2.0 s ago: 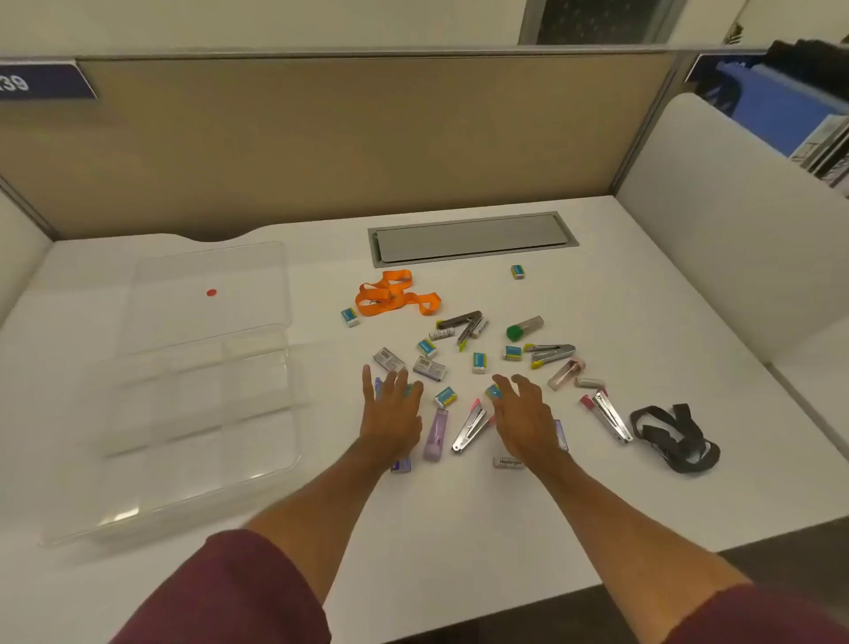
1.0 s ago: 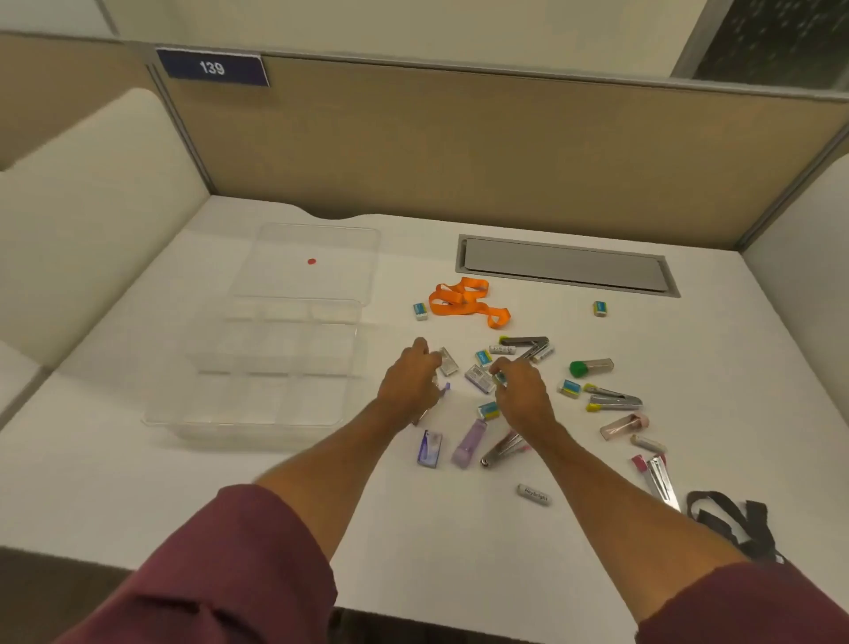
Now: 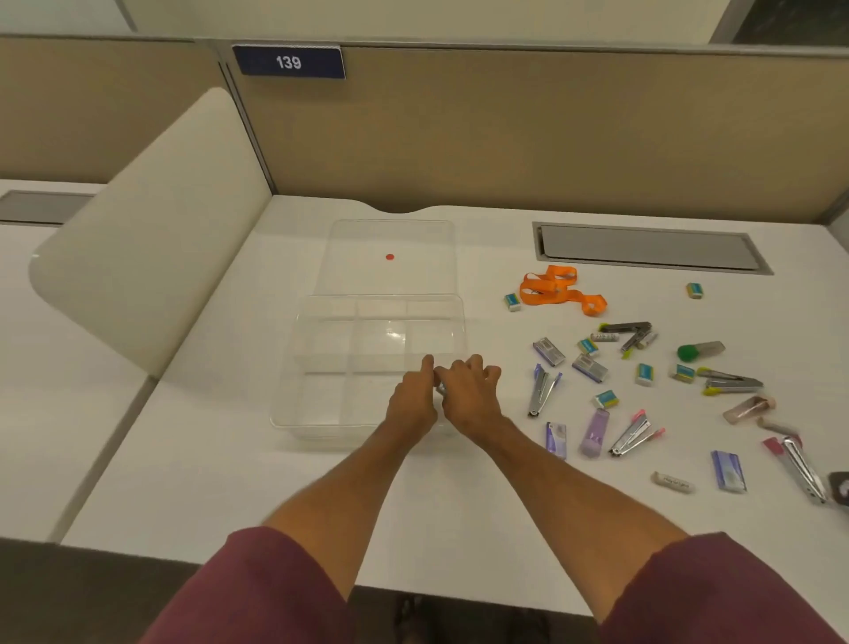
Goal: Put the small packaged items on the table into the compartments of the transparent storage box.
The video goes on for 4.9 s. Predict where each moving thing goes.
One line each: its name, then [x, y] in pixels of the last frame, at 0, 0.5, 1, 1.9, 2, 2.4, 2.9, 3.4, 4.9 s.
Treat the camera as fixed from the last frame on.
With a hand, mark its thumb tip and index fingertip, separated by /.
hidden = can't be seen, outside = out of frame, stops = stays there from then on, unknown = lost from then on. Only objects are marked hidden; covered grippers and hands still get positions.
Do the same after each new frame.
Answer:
small blue-yellow box: [457, 371] [451, 386] [444, 400] stops
small blue-yellow box: [605, 400] [605, 400] [605, 400] [525, 369] [516, 365] [477, 350] [441, 401] hidden [434, 373]
small blue-yellow box: [645, 373] [645, 373] [641, 372] [636, 369] [619, 357] [514, 335] [451, 373] hidden [450, 378]
small blue-yellow box: [683, 373] [683, 373] [683, 373] [683, 373] [683, 373] [683, 373] [683, 373] [683, 373] [668, 363]
left hand: [429, 404]/[430, 358] [472, 375]/[479, 337] [584, 384]/[587, 368] [592, 372]/[594, 362] [577, 365]/[579, 351] [480, 355]/[478, 339] [440, 392]/[434, 362] [440, 369]/[452, 343] [601, 353]/[594, 322]
right hand: [454, 386]/[437, 375] [498, 372]/[496, 354] [640, 381]/[638, 366] [637, 372]/[632, 357] [620, 360]/[616, 343] [508, 336]/[508, 318] [444, 380]/[441, 363] [456, 372]/[461, 347] [685, 369]/[668, 354]

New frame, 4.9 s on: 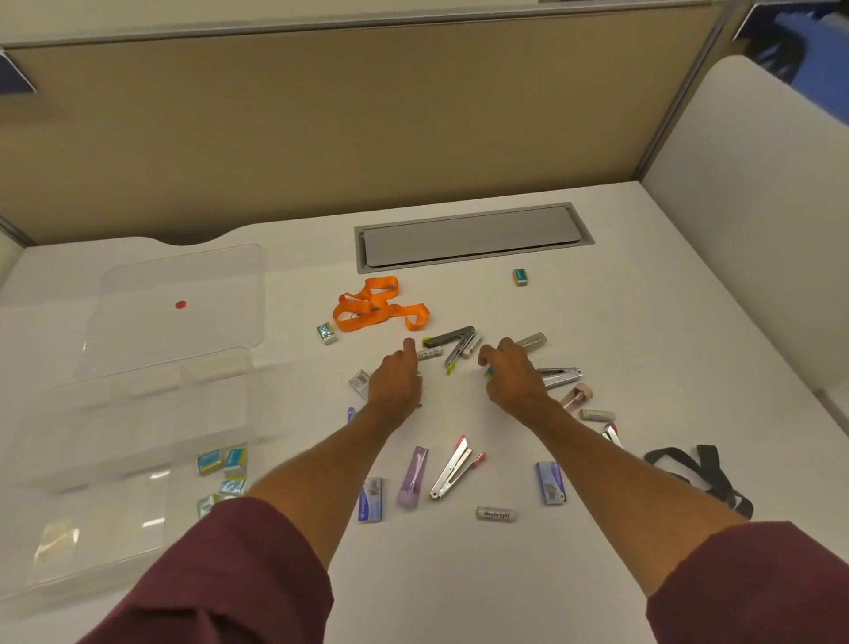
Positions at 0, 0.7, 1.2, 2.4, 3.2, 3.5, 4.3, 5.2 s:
small blue-yellow box: hidden [288, 386] [207, 479] hidden hidden hidden hidden hidden
small blue-yellow box: [490, 372] [315, 371] [214, 444] hidden hidden hidden hidden hidden
small blue-yellow box: [520, 276] [520, 276] [520, 276] [520, 276] hidden hidden [298, 368] [204, 498]
left hand: [419, 377]/[410, 343] [289, 392]/[286, 373] [192, 497]/[200, 471] [301, 360]/[296, 325] [330, 327]/[325, 300] [325, 327]/[325, 307] [220, 395]/[224, 379] [190, 506]/[183, 451]
right hand: [502, 377]/[487, 362] [320, 382]/[310, 359] [221, 460]/[206, 436] [383, 344]/[391, 329] [507, 284]/[503, 260] [518, 288]/[510, 276] [300, 381]/[290, 355] [199, 512]/[202, 469]

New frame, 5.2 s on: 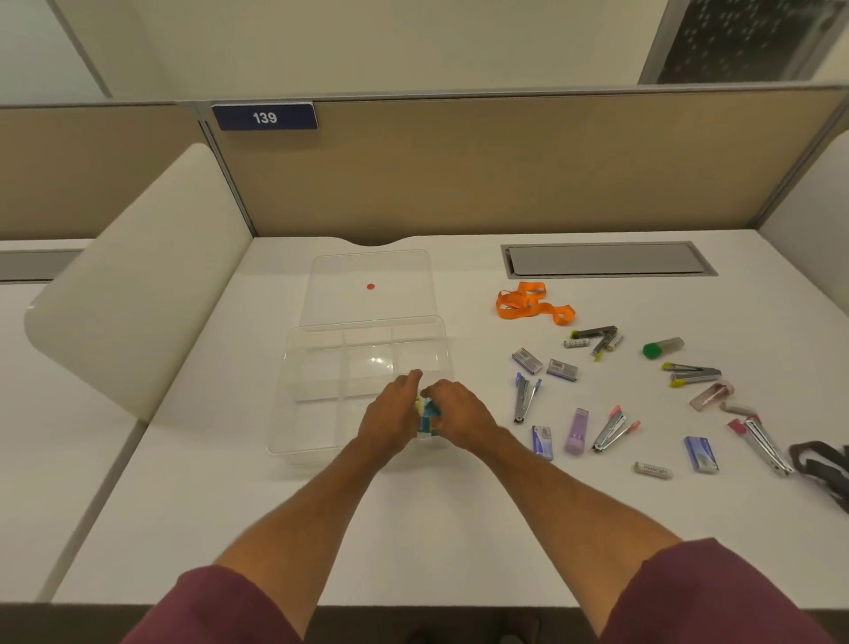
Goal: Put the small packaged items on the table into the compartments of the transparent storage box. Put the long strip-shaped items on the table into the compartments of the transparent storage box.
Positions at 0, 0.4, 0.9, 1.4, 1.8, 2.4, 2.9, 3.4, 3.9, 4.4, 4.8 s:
small white-grey box: [527, 360] [527, 360] [527, 360] [508, 358] [491, 356] [464, 354] [374, 412] [368, 421] [363, 431] stops
small white-grey box: [562, 369] [562, 369] [562, 369] [562, 369] [557, 366] [475, 350] [394, 372] [369, 410] [382, 407] stops
left hand: [423, 412]/[419, 372] [447, 397]/[450, 365] [522, 375]/[510, 348] [546, 360]/[537, 339] [536, 365]/[534, 351] [471, 359]/[461, 342] [380, 419]/[370, 372] [362, 413]/[348, 378] [475, 394]/[460, 361] [581, 433]/[569, 403] [583, 426]/[567, 399]
right hand: [427, 418]/[425, 390] [468, 403]/[465, 377] [553, 387]/[552, 358] [561, 373]/[552, 348] [563, 368]/[555, 347] [478, 359]/[473, 335] [399, 378]/[388, 353] [367, 402]/[368, 361] [484, 402]/[493, 371] [640, 464]/[643, 435] [702, 460]/[688, 435]

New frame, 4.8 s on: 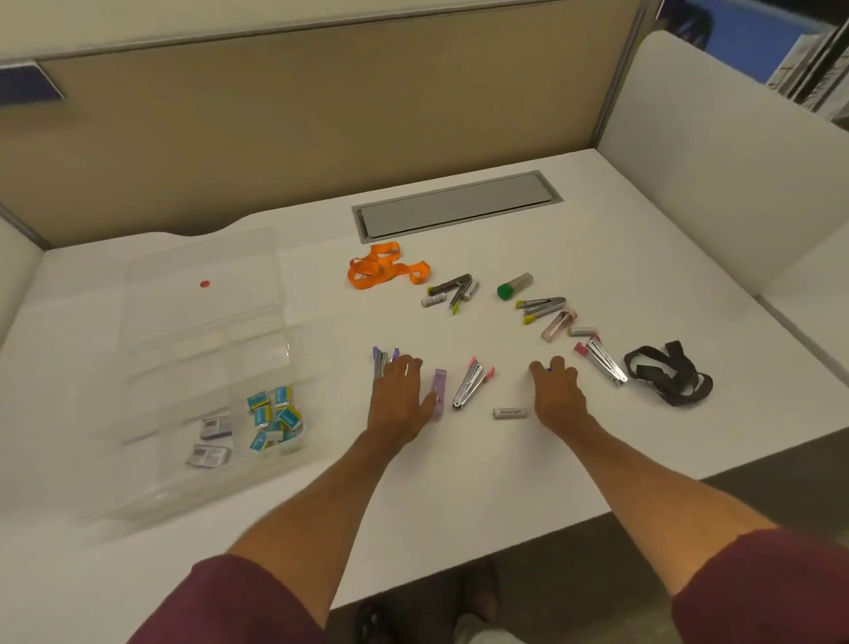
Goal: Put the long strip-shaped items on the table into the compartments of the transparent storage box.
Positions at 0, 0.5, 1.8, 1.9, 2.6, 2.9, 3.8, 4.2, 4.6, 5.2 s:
white oblong eraser: [509, 413] [509, 413] [509, 413] [509, 413] [509, 413] [509, 413] [510, 395] [491, 313] [485, 294] [468, 301]
left hand: [434, 390]/[419, 364] [411, 429]/[412, 407] [216, 444]/[169, 392] [202, 441]/[154, 396] [263, 400]/[245, 362] [344, 394]/[331, 354] [457, 357]/[448, 328] [452, 321]/[433, 292] [437, 312]/[431, 296] [423, 318]/[425, 305]
right hand: [550, 391]/[538, 369] [503, 358]/[484, 335] [198, 423]/[189, 392] [194, 430]/[183, 397] [273, 394]/[272, 364] [364, 391]/[363, 362] [530, 390]/[514, 384] [504, 317]/[498, 311] [501, 296]/[491, 289] [483, 300]/[470, 294]

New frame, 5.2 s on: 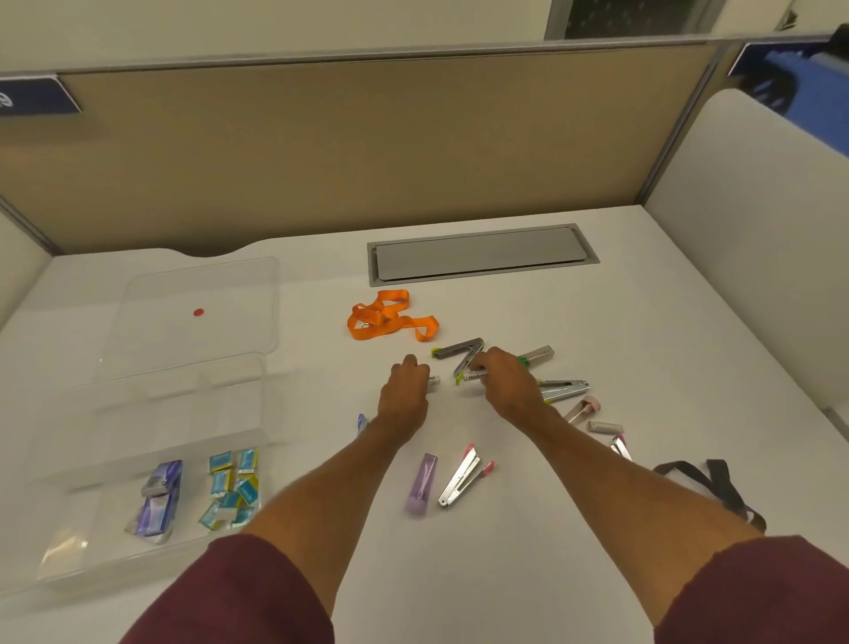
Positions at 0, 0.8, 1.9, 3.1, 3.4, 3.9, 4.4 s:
white oblong eraser: [474, 374] [166, 433] hidden hidden hidden hidden hidden
white oblong eraser: [432, 381] [178, 424] hidden [82, 532] stops
white oblong eraser: [605, 428] [605, 428] [605, 428] [605, 428] [606, 422] [608, 414] [613, 395]
left hand: [420, 387]/[425, 370] [128, 449]/[152, 430] [27, 544]/[39, 494] [454, 408]/[450, 379] [506, 402]/[502, 375] [508, 382]/[506, 354] [495, 380]/[508, 360]
right hand: [490, 377]/[477, 367] [207, 419]/[196, 418] [80, 519]/[66, 517] [497, 418]/[498, 398] [595, 420]/[592, 401] [614, 417]/[612, 411] [620, 399]/[615, 393]

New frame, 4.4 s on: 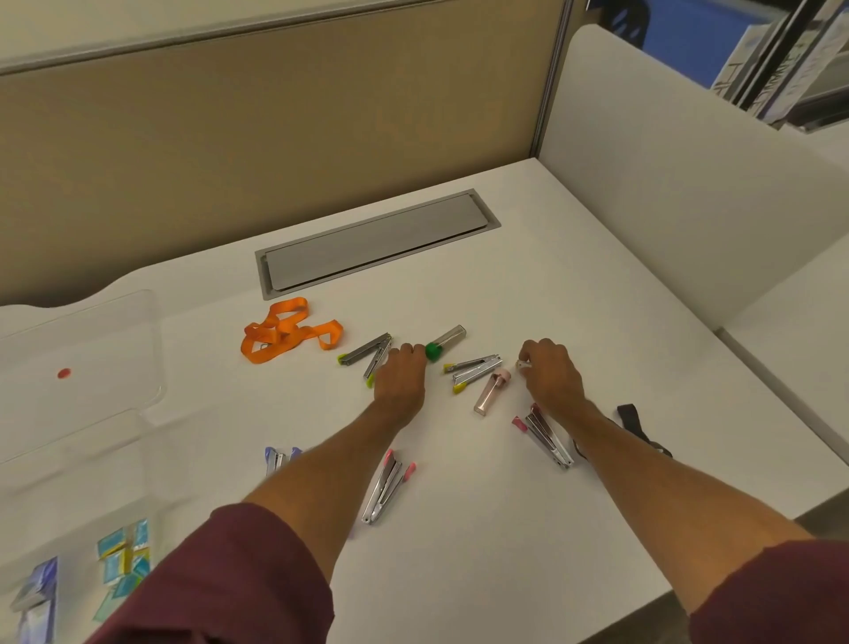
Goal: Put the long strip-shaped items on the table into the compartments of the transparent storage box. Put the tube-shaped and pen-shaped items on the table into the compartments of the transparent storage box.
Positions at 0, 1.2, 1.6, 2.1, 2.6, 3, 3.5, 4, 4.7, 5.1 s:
white oblong eraser: [524, 364] [198, 445] [3, 553] outside outside hidden hidden hidden hidden hidden
purple tube: [339, 508] [339, 508] [339, 508] [339, 508] [339, 508] [339, 508] [339, 508] [339, 508] [346, 421] [331, 411]
left hand: [407, 375]/[417, 350] [106, 496]/[136, 458] outside outside outside outside [205, 523]/[204, 489] [352, 511]/[351, 470] [351, 442]/[348, 415] [338, 433]/[333, 413]
right hand: [531, 366]/[526, 360] [212, 442]/[198, 433] [20, 545]/[17, 540] outside outside outside [262, 520]/[258, 496] [406, 458]/[401, 439] [477, 396]/[489, 371] [468, 390]/[473, 357]

